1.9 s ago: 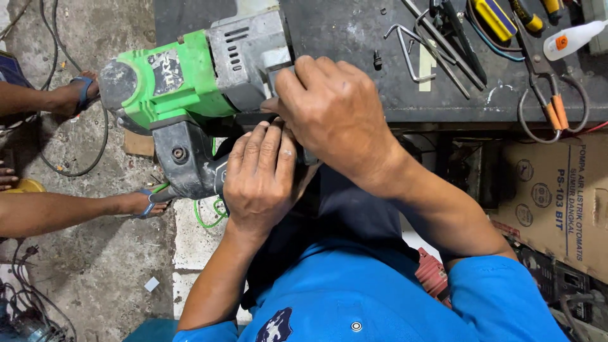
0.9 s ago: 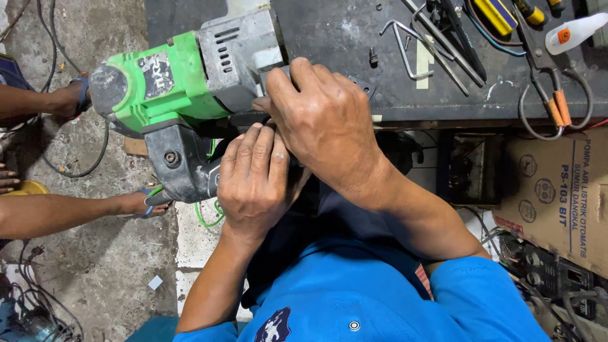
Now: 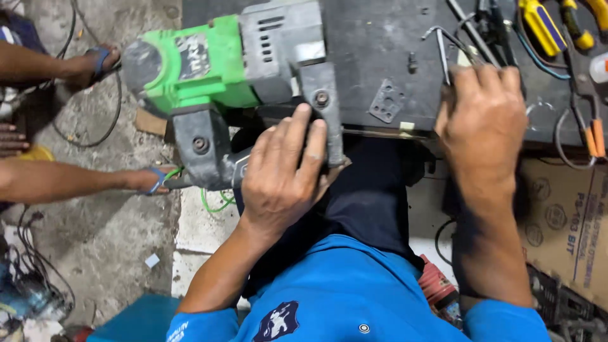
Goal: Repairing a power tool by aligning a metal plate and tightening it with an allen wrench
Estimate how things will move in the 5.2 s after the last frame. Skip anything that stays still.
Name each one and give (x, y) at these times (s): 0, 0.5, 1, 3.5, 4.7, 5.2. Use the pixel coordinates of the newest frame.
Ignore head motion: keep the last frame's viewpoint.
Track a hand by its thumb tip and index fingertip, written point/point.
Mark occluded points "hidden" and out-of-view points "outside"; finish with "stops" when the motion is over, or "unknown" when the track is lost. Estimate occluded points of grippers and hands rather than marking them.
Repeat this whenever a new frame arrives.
green and grey power tool: (237, 87) (224, 90) (223, 99) (216, 104) stops
silver allen wrench: (445, 63) (437, 59) (426, 53) (351, 47) hidden hidden
left hand: (350, 163)/(320, 123) (346, 164)/(319, 124) (345, 167)/(316, 127) (327, 97)/(315, 61) (333, 99)/(317, 92) (321, 98)/(308, 97)
right hand: (449, 92)/(456, 80) (451, 69)/(455, 58) (490, 42)/(467, 34) (335, 40)/(398, 66) unknown

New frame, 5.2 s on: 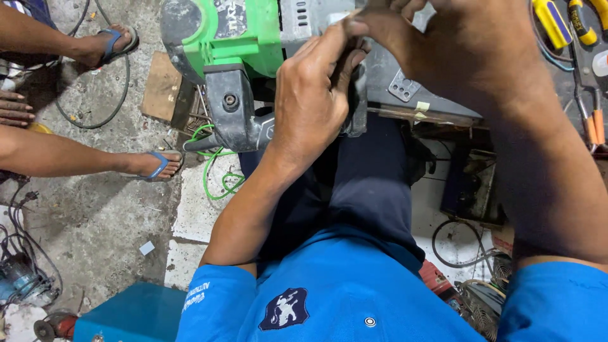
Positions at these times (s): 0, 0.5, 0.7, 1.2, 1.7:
silver allen wrench: hidden hidden (380, 40) (353, 6) (388, 8)
left hand: (360, 52)/(348, 49) (367, 51)/(362, 39) (357, 61)/(365, 31) (358, 59)/(350, 54) (361, 55)/(361, 32)

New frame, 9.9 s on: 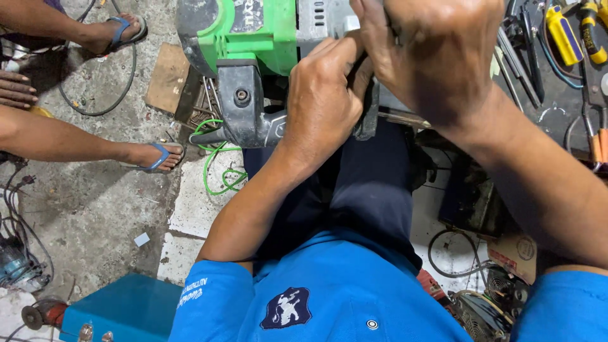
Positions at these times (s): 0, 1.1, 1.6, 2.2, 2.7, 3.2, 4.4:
silver allen wrench: hidden hidden (384, 40) (378, 50) (374, 57) (389, 56) (378, 62)
left hand: (368, 60)/(356, 64) (325, 102)/(329, 86) (323, 96)/(327, 83) (327, 93)/(327, 82) (323, 96)/(325, 80) (308, 98)/(316, 111) (315, 100)/(319, 107)

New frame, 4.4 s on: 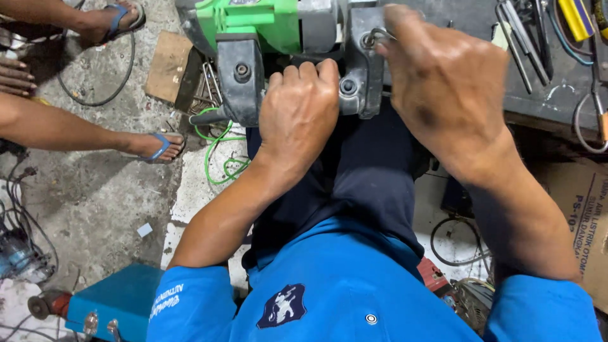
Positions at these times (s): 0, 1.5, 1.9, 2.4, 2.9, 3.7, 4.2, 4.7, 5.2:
green and grey power tool: (280, 29) (295, 30) (296, 31) (293, 30) (292, 35) (274, 59) (270, 73) (251, 90) (271, 60)
silver allen wrench: (382, 34) (391, 111) (394, 122) (403, 131) (413, 95) (376, 112) (360, 133) (366, 150) (364, 147)
left hand: (317, 78)/(321, 86) (386, 114)/(346, 61) (388, 115)/(345, 60) (387, 115)/(344, 61) (337, 78)/(340, 66) (347, 141)/(317, 80) (350, 141)/(316, 87) (322, 132)/(312, 90) (300, 110)/(311, 92)
right hand: (380, 39)/(393, 26) (397, 111)/(391, 108) (393, 114)/(389, 101) (382, 173)/(390, 138) (408, 43)/(413, 33) (376, 134)/(382, 62) (358, 147)/(357, 124) (349, 180)/(360, 182) (360, 171)/(353, 170)

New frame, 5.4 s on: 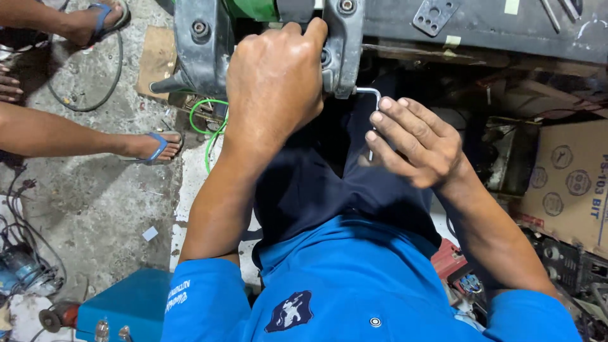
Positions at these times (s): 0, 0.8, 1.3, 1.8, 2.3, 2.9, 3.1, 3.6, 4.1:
green and grey power tool: (262, 11) (263, 7) (257, 11) (258, 9) (259, 10) (261, 10) (261, 7) (262, 0) outside
silver allen wrench: (377, 109) (388, 66) (377, 87) (371, 91) (365, 90) (368, 104) (370, 107) (375, 95) (373, 89)
right hand: (369, 149)/(369, 137) (399, 8)/(400, 39) (383, 64)/(365, 51) (373, 96)/(363, 78) (369, 92)/(360, 128) (375, 91)/(363, 127) (372, 89)/(363, 125) (365, 106)/(360, 110) (367, 90)/(375, 70)

